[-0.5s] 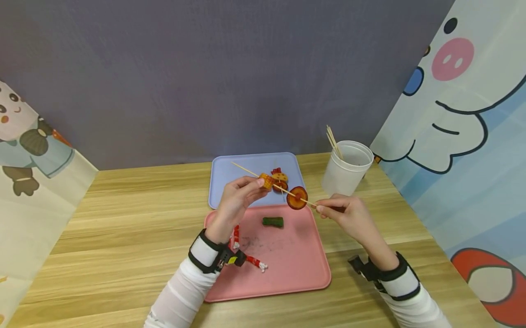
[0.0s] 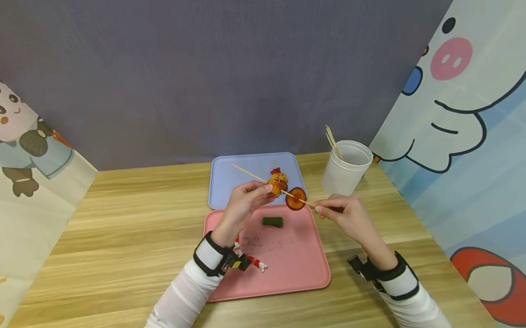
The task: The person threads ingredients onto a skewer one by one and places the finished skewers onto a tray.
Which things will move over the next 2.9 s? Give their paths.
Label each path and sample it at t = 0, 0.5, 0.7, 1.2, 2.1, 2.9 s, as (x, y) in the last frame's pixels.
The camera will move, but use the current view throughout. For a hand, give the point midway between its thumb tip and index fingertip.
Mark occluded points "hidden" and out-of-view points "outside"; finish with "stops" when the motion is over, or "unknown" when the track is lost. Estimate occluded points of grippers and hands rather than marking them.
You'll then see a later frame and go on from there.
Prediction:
wooden skewer with brown mushroom: (287, 193) (286, 193) (287, 193) (300, 195) (323, 197) (314, 190)
orange food chunk: (275, 188) (276, 188) (276, 188) (289, 189) (313, 191) (303, 183)
green pepper piece: (273, 221) (273, 221) (273, 221) (273, 221) (274, 221) (263, 200)
left hand: (272, 187) (273, 189) (273, 189) (272, 198) (269, 224) (260, 202)
right hand: (317, 208) (317, 209) (317, 209) (329, 211) (351, 213) (342, 206)

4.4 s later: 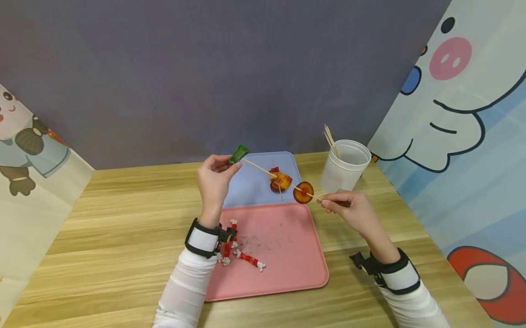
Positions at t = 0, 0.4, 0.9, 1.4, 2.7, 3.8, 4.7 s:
wooden skewer with brown mushroom: (295, 188) (293, 188) (291, 188) (290, 190) (281, 194) (263, 189) (263, 191)
orange food chunk: (284, 181) (282, 181) (280, 182) (279, 182) (275, 182) (262, 179) (261, 180)
green pepper piece: (238, 155) (241, 156) (244, 157) (248, 159) (265, 167) (259, 167) (259, 169)
left hand: (237, 160) (241, 162) (244, 164) (247, 167) (262, 171) (179, 187) (171, 185)
right hand: (324, 202) (322, 203) (320, 205) (319, 206) (299, 220) (269, 204) (269, 208)

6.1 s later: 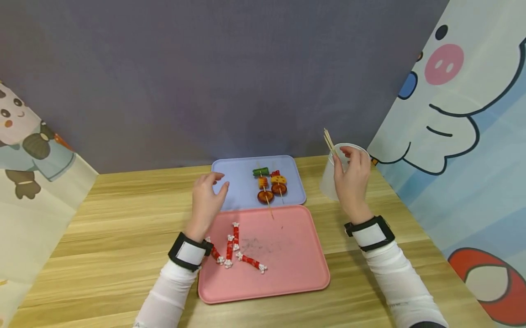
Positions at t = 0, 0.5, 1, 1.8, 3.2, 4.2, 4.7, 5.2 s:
wooden skewer: hidden hidden hidden (334, 151) (359, 160) (307, 183) (298, 171) (273, 175)
left hand: (227, 180) (241, 184) (238, 182) (243, 179) (278, 177) (297, 194) (290, 188) (281, 182)
right hand: (342, 152) (338, 151) (337, 150) (348, 143) (377, 154) (326, 172) (326, 166) (324, 179)

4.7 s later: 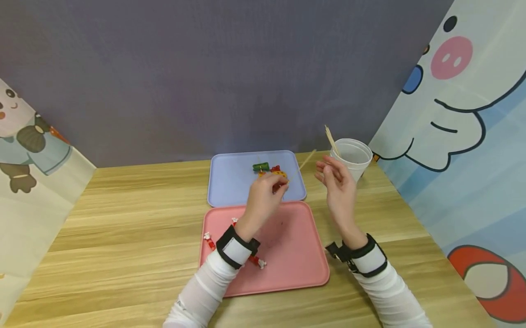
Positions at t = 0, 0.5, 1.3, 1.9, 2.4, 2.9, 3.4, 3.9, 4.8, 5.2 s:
wooden skewer: (299, 168) (274, 171) (268, 170) (268, 170) (278, 170) (290, 175) (299, 180) (302, 180) (305, 178) (292, 176)
red and white crab stick: (255, 261) (255, 261) (255, 261) (255, 261) (255, 261) (255, 261) (255, 261) (251, 256) (254, 241) (250, 197)
left hand: (291, 184) (281, 178) (273, 171) (274, 171) (267, 169) (256, 216) (250, 246) (245, 255) (248, 240) (244, 203)
right hand: (328, 163) (325, 175) (309, 196) (309, 199) (320, 197) (329, 199) (337, 203) (338, 203) (340, 202) (334, 199)

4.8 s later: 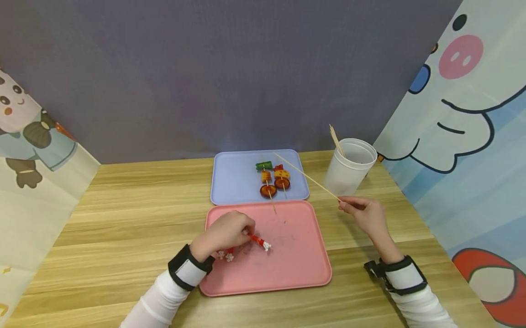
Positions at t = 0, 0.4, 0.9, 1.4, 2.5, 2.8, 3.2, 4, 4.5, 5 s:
wooden skewer: (308, 178) (296, 176) (287, 174) (281, 178) (280, 178) (280, 179) (279, 180) (276, 182) stops
red and white crab stick: (257, 241) (253, 196) (241, 172) (233, 156) stops
left hand: (251, 239) (247, 202) (237, 178) (228, 162) (231, 159) (231, 159) (229, 160) (227, 159) (227, 161) (231, 164)
right hand: (343, 202) (338, 199) (333, 199) (328, 201) (326, 202) (324, 203) (323, 204) (321, 208) stops

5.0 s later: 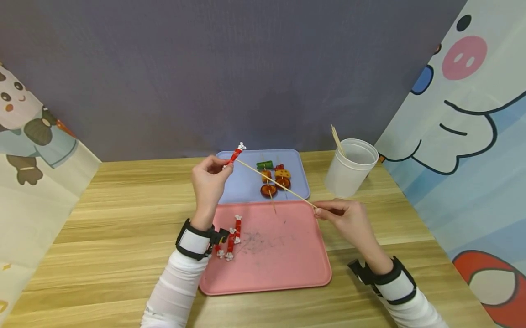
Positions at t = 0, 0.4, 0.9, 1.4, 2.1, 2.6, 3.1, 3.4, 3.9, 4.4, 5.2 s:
wooden skewer: (275, 183) (275, 184) (275, 185) (275, 188) (273, 190) (275, 191) (275, 191) (276, 191) (275, 188) (284, 185) (299, 186)
red and white crab stick: (235, 155) (237, 158) (248, 165) (249, 169) (266, 182) (280, 191) (291, 200) (298, 204) (299, 202) (305, 200) (320, 202)
left hand: (231, 163) (233, 166) (246, 173) (246, 178) (263, 190) (276, 201) (286, 209) (292, 214) (294, 209) (254, 209) (244, 227)
right hand: (318, 209) (317, 210) (314, 213) (315, 215) (308, 217) (308, 219) (307, 219) (307, 220) (308, 216) (317, 212) (332, 214)

